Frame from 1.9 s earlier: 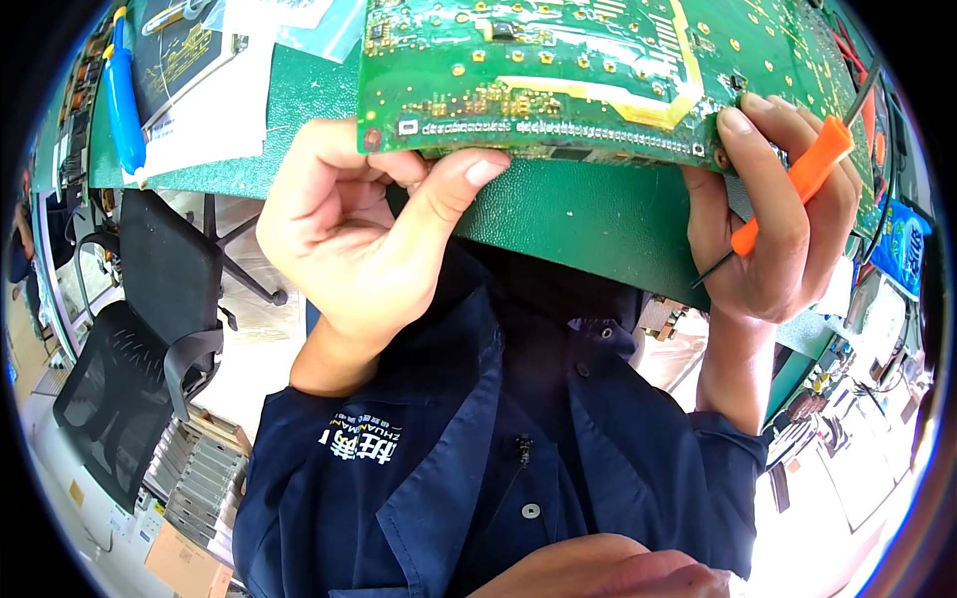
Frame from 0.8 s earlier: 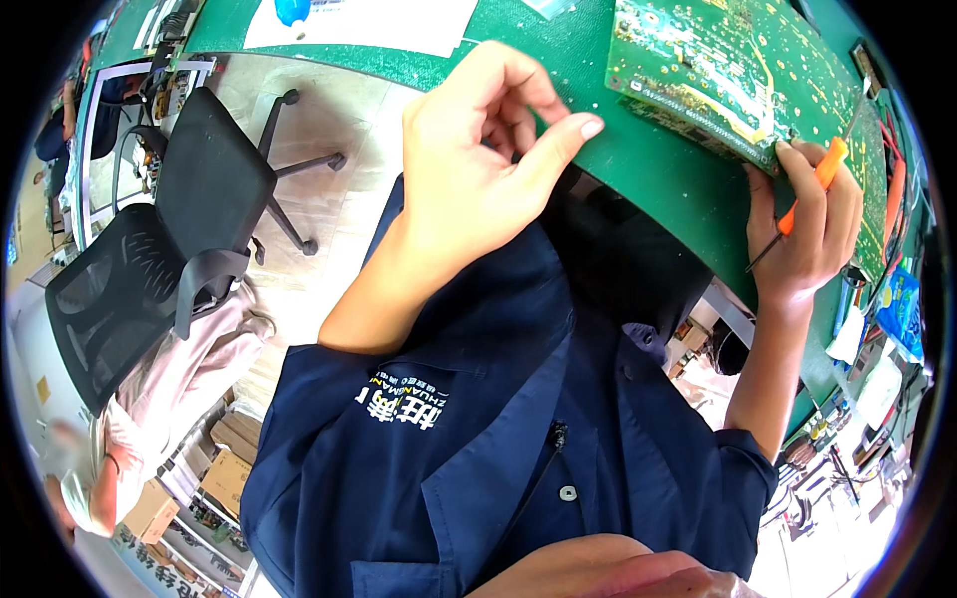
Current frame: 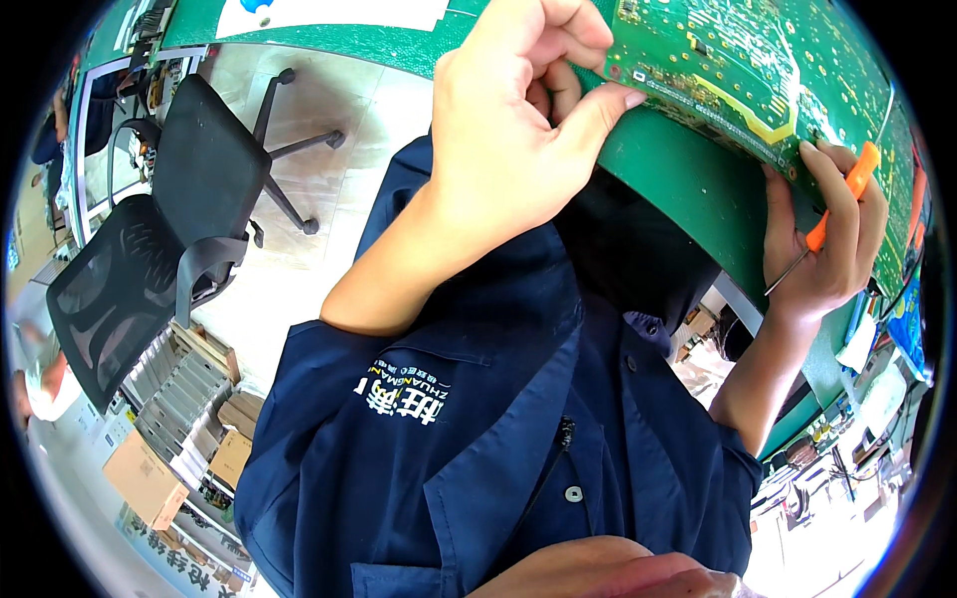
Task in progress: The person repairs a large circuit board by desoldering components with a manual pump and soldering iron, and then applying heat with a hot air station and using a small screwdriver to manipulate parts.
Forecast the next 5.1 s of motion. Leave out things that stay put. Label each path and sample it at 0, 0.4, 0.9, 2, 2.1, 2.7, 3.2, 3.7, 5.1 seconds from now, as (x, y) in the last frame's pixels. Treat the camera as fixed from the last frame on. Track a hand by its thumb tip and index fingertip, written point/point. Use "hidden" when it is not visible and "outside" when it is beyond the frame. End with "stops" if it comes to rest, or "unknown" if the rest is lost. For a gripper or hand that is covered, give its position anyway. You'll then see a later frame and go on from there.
large green circuit board: (778, 78) (767, 70) (764, 73) (764, 75) (764, 75) (774, 94) (785, 107) (809, 135) (809, 109)
small green daughterboard with pin header: (703, 124) hidden hidden hidden hidden hidden (695, 133) (717, 139) (713, 115)
small orange-handled screwdriver tool: (843, 197) (848, 204) (852, 212) (847, 218) (847, 218) (849, 214) (843, 208) (885, 316) (873, 235)
left hand: (614, 87)/(583, 40) (613, 94)/(579, 32) (603, 96)/(569, 28) (613, 110)/(590, 44) (613, 110)/(590, 44) (612, 112)/(581, 38) (607, 101)/(573, 33) (618, 109)/(587, 29) (641, 120)/(616, 68)
right hand: (777, 163)/(807, 142) (782, 171)/(808, 145) (785, 181)/(810, 149) (785, 183)/(811, 161) (786, 184)/(812, 162) (786, 178)/(812, 153) (786, 171)/(811, 152) (865, 273)/(885, 248) (837, 188)/(852, 173)

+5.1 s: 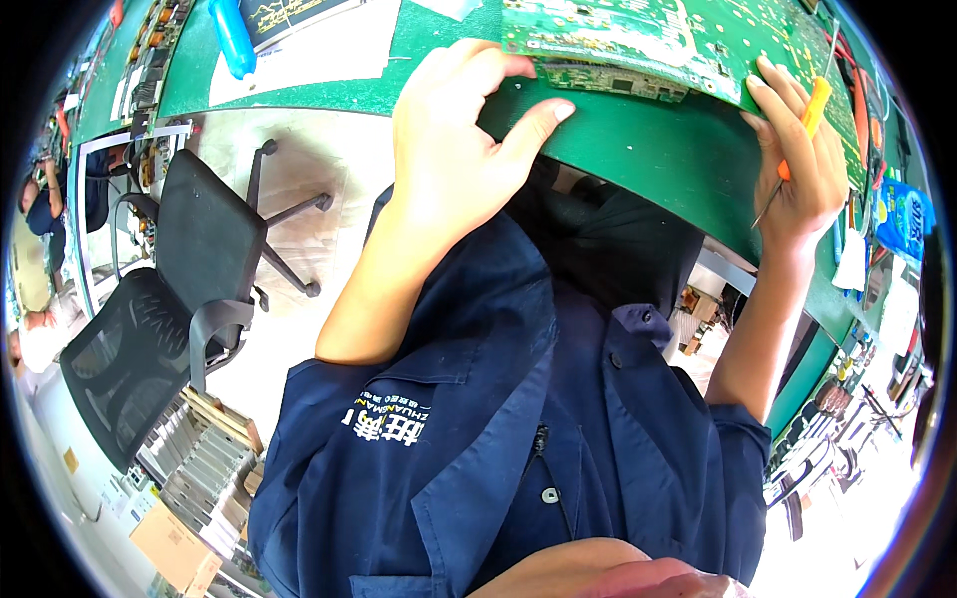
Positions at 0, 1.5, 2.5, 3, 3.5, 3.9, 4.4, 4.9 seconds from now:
large green circuit board: (703, 45) outside outside outside outside outside outside outside
small green daughterboard with pin header: (613, 81) outside (567, 20) (471, 81) outside outside outside outside
small orange-handled screwdriver tool: (804, 129) hidden (855, 61) (823, 86) (781, 102) (780, 101) (782, 102) (871, 195)
left hand: (556, 105)/(523, 70) (714, 10)/(700, 24) (641, 46)/(649, 53) (531, 133)/(548, 107) (401, 42)/(416, 38) outside outside (480, 11)/outside
right hand: (756, 104)/(761, 81) (800, 25)/(806, 8) (789, 22)/(796, 9) (767, 62)/(773, 43) (727, 91)/(739, 66) (717, 95)/(740, 72) (712, 100)/(739, 75) (828, 150)/(849, 136)

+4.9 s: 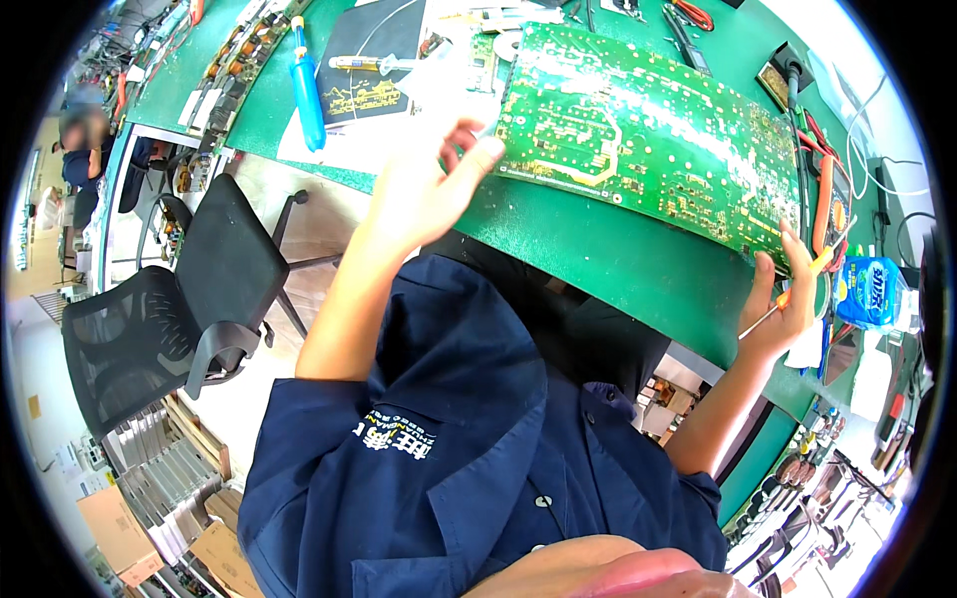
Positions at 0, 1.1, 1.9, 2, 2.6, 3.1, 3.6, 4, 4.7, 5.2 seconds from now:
large green circuit board: (658, 135) (666, 154) (664, 143) (668, 142) (667, 118) (681, 75) (747, 90) (728, 98) (677, 144) (643, 190)
small orange-handled screwdriver tool: (804, 277) (815, 287) (814, 268) (809, 267) (848, 262) (866, 244) (875, 218) (870, 232) (822, 296) (773, 333)
left hand: (494, 145)/(479, 125) (526, 177)/(491, 113) (514, 105)/(495, 95) (518, 100)/(505, 97) (457, 12)/(457, 38) outside (754, 145)/(790, 121) (778, 162)/(814, 124) (710, 233)/(734, 217) (660, 272)/(673, 268)
right hand: (765, 245)/(784, 229) (784, 249)/(808, 242) (760, 262)/(800, 227) (759, 261)/(795, 235) (794, 245)/(824, 244) (833, 208)/(836, 223) (845, 179)/(848, 205) (836, 201)/(842, 226) (771, 271)/(801, 275) (703, 311)/(753, 301)

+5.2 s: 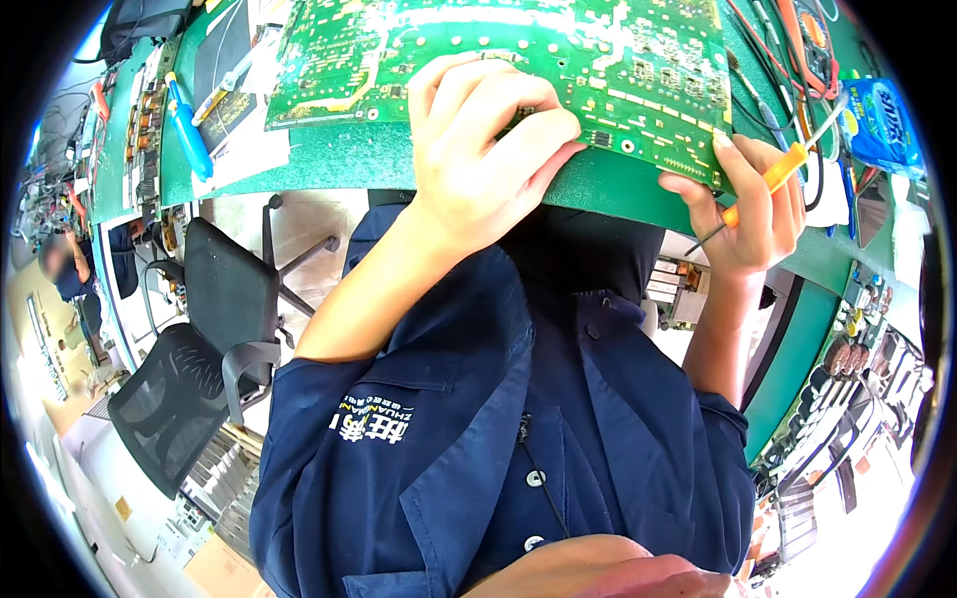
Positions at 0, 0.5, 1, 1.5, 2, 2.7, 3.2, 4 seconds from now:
large green circuit board: (508, 52) (516, 66) (542, 47) (536, 37) (526, 24) stops
small orange-handled screwdriver tool: (767, 182) (779, 174) (825, 212) (825, 206) (816, 156) (801, 120) (790, 105) (793, 118)
black soldering iron cord: hidden hidden (743, 117) (743, 117) (743, 117) (743, 117) (743, 117) (866, 116)
left hand: (571, 139)/(570, 126) (561, 156)/(554, 141) (551, 142)/(544, 127) (551, 141)/(543, 130) (551, 139)/(544, 130) (557, 143)/(547, 132) (569, 133)/(553, 128) (574, 129)/(565, 123)
right hand: (658, 172)/(722, 142) (690, 217)/(739, 136) (841, 276)/(823, 160) (815, 212)/(823, 193) (804, 182)/(818, 164) (774, 157)/(793, 128) (768, 126)/(785, 103) unknown

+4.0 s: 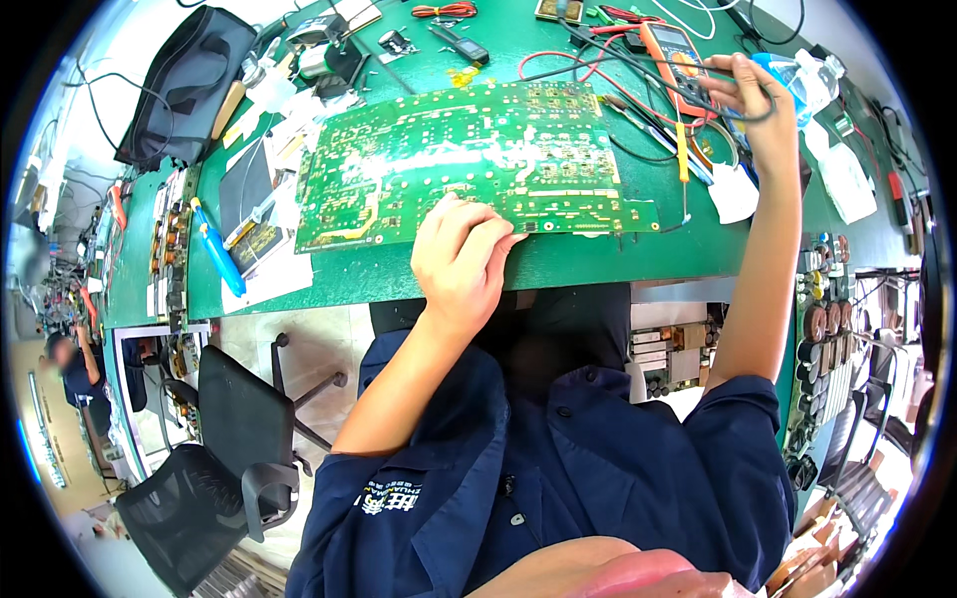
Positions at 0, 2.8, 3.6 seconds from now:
black soldering iron cord: (718, 111) hidden (622, 139)

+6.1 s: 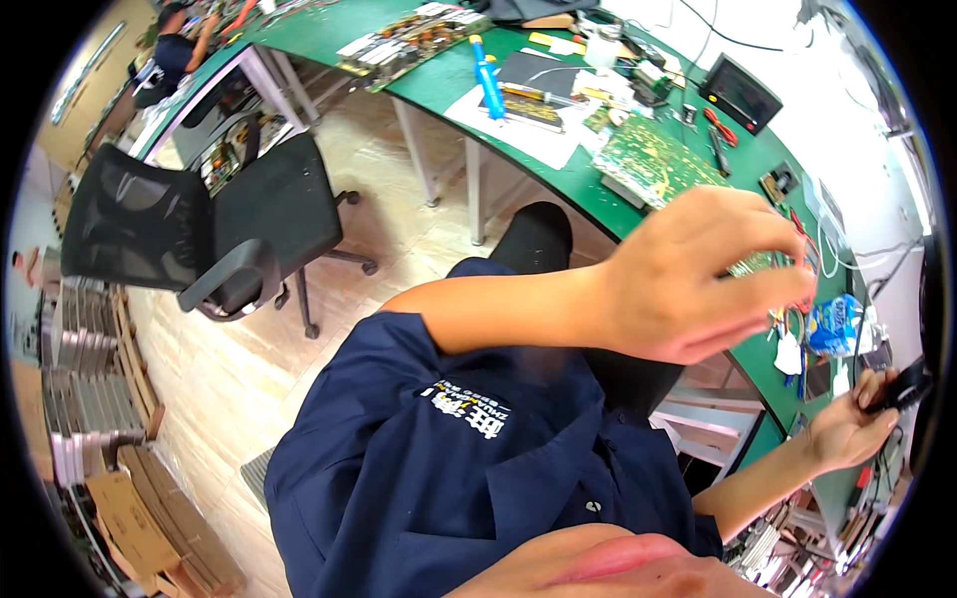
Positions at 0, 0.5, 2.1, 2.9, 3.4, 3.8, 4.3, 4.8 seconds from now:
black hot air gun: (902, 389) (894, 219) (708, 129) (712, 162) (713, 183) (669, 137) (664, 128) (684, 162)
left hand: (763, 316)/(801, 289) (842, 401)/(869, 401) (709, 135)/(726, 123) unknown
right hand: (893, 415)/(893, 372) (855, 412)/(866, 384) unknown

